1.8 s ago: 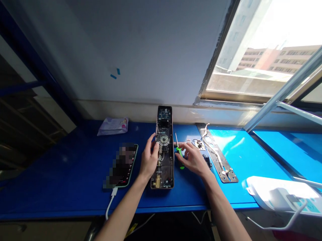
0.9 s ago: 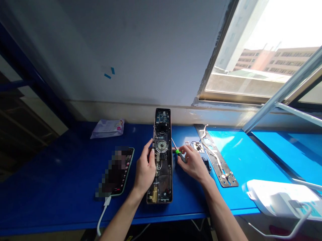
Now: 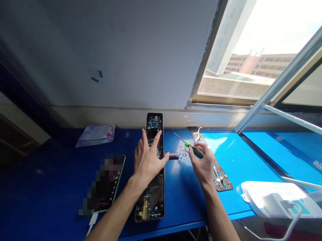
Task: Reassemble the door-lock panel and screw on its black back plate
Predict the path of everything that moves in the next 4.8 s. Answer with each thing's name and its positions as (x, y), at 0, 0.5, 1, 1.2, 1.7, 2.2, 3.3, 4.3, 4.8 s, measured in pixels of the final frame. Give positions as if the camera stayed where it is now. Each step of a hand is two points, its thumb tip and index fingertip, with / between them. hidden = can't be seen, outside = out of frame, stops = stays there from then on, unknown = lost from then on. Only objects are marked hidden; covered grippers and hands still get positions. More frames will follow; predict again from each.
green and black screwdriver: (191, 147) (189, 147) (191, 147) (193, 147) (201, 142) (192, 128) (189, 134) (200, 117) (199, 114)
long black door-lock panel: (152, 165) (153, 165) (152, 164) (152, 168) (154, 175) (162, 178) (170, 177) stops
left hand: (167, 152)/(160, 131) (157, 152)/(143, 137) (163, 148)/(153, 124) (163, 152)/(153, 127) (164, 161)/(154, 137) (172, 166)/(160, 140) (174, 140)/(175, 129) (168, 143)/(170, 136) (177, 151)/(175, 145)
right hand: (191, 147)/(194, 146) (189, 148)/(192, 147) (189, 147)/(193, 145) (191, 147)/(198, 142) (200, 141)/(211, 134) (186, 126)/(192, 121) (185, 134)/(186, 129) (195, 108)/(199, 104) (194, 98)/(200, 95)

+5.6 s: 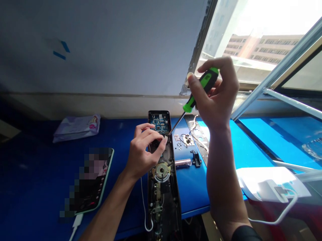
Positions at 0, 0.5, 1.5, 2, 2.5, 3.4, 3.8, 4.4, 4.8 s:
green and black screwdriver: (193, 100) (196, 100) (188, 101) (188, 101) (189, 101) (188, 103) (184, 105) (179, 103) (177, 103)
right hand: (189, 77)/(191, 65) (192, 76)/(200, 73) (182, 77)/(192, 79) (181, 76)/(195, 81) (182, 75)/(196, 77) (180, 76)/(194, 81) (174, 81)/(186, 78) (163, 95)/(180, 75) (165, 95)/(178, 73)

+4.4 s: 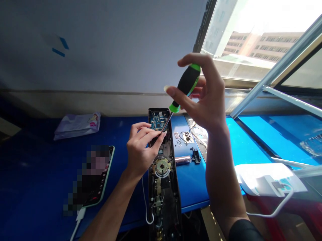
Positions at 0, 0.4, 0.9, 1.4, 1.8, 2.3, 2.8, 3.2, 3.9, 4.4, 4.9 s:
green and black screwdriver: (179, 99) (177, 99) (180, 98) (185, 83) (167, 84) (153, 85) (141, 73) (143, 71) (141, 71) (148, 76) (142, 76)
left hand: (164, 133)/(163, 136) (164, 133)/(163, 135) (166, 137)/(165, 129) (148, 121)/(148, 111) (150, 123)/(152, 111) (149, 123)/(152, 112) (150, 123)/(147, 112) stops
right hand: (163, 91)/(180, 71) (165, 92)/(178, 70) (171, 93)/(180, 70) (181, 83)/(199, 52) (165, 92)/(175, 60) (154, 98)/(152, 65) (150, 77)/(134, 47) (154, 72)/(137, 42) (150, 68)/(131, 45) (150, 76)/(142, 55) (146, 71)/(133, 51)

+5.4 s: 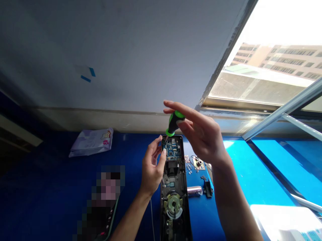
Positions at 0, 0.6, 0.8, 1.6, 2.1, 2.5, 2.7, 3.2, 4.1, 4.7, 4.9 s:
green and black screwdriver: (172, 128) (174, 132) (177, 132) (236, 147) (209, 159) (223, 161) (239, 163) (251, 170) (237, 160) (220, 138) (213, 137)
left hand: (165, 150)/(161, 138) (164, 150)/(161, 139) (165, 149)/(162, 137) (167, 147)/(164, 134) (184, 161)/(192, 155) (192, 171)/(197, 166) (194, 176)/(195, 165) (192, 175)/(193, 173) (186, 171)/(189, 170) (180, 161)/(183, 161) (180, 157)/(182, 156)
right hand: (177, 125)/(162, 108) (174, 136)/(169, 120) (179, 137)/(169, 119) (237, 143)/(262, 127) (207, 157)/(213, 145) (220, 159)/(235, 147) (239, 159)/(263, 149) (254, 163)/(301, 155) (242, 155)/(275, 143) (219, 138)/(239, 114) (207, 139)/(230, 112)

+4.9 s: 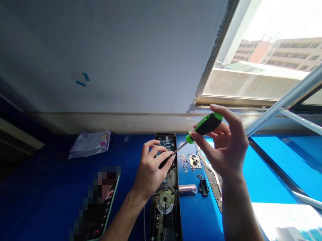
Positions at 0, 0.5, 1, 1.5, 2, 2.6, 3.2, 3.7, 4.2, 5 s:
green and black screwdriver: (196, 134) (187, 136) (185, 138) (186, 136) (178, 133) (179, 132) (178, 132) (178, 131) (178, 133) (182, 136)
left hand: (171, 156)/(173, 154) (174, 158)/(174, 150) (171, 158)/(172, 148) (163, 157)/(158, 141) (161, 156)/(157, 144) (161, 157)/(157, 145) (162, 156)/(158, 145) (162, 156)/(158, 145) (162, 156)/(158, 146) (158, 154)/(159, 147)
right hand: (192, 136)/(210, 108) (185, 141)/(194, 118) (183, 143)/(187, 118) (191, 136)/(187, 118) (187, 129)/(178, 115) (182, 130)/(179, 119) (184, 126)/(178, 115) (188, 126)/(179, 115) (180, 132)/(176, 116) (183, 140)/(180, 125)

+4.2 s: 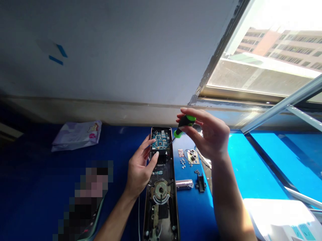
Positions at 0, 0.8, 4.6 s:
green and black screwdriver: (180, 130) (186, 134) (168, 168)
left hand: (159, 153)/(155, 141) (155, 151)/(156, 142) (172, 169)/(169, 171)
right hand: (182, 129)/(180, 110) (185, 139)/(185, 121) unknown

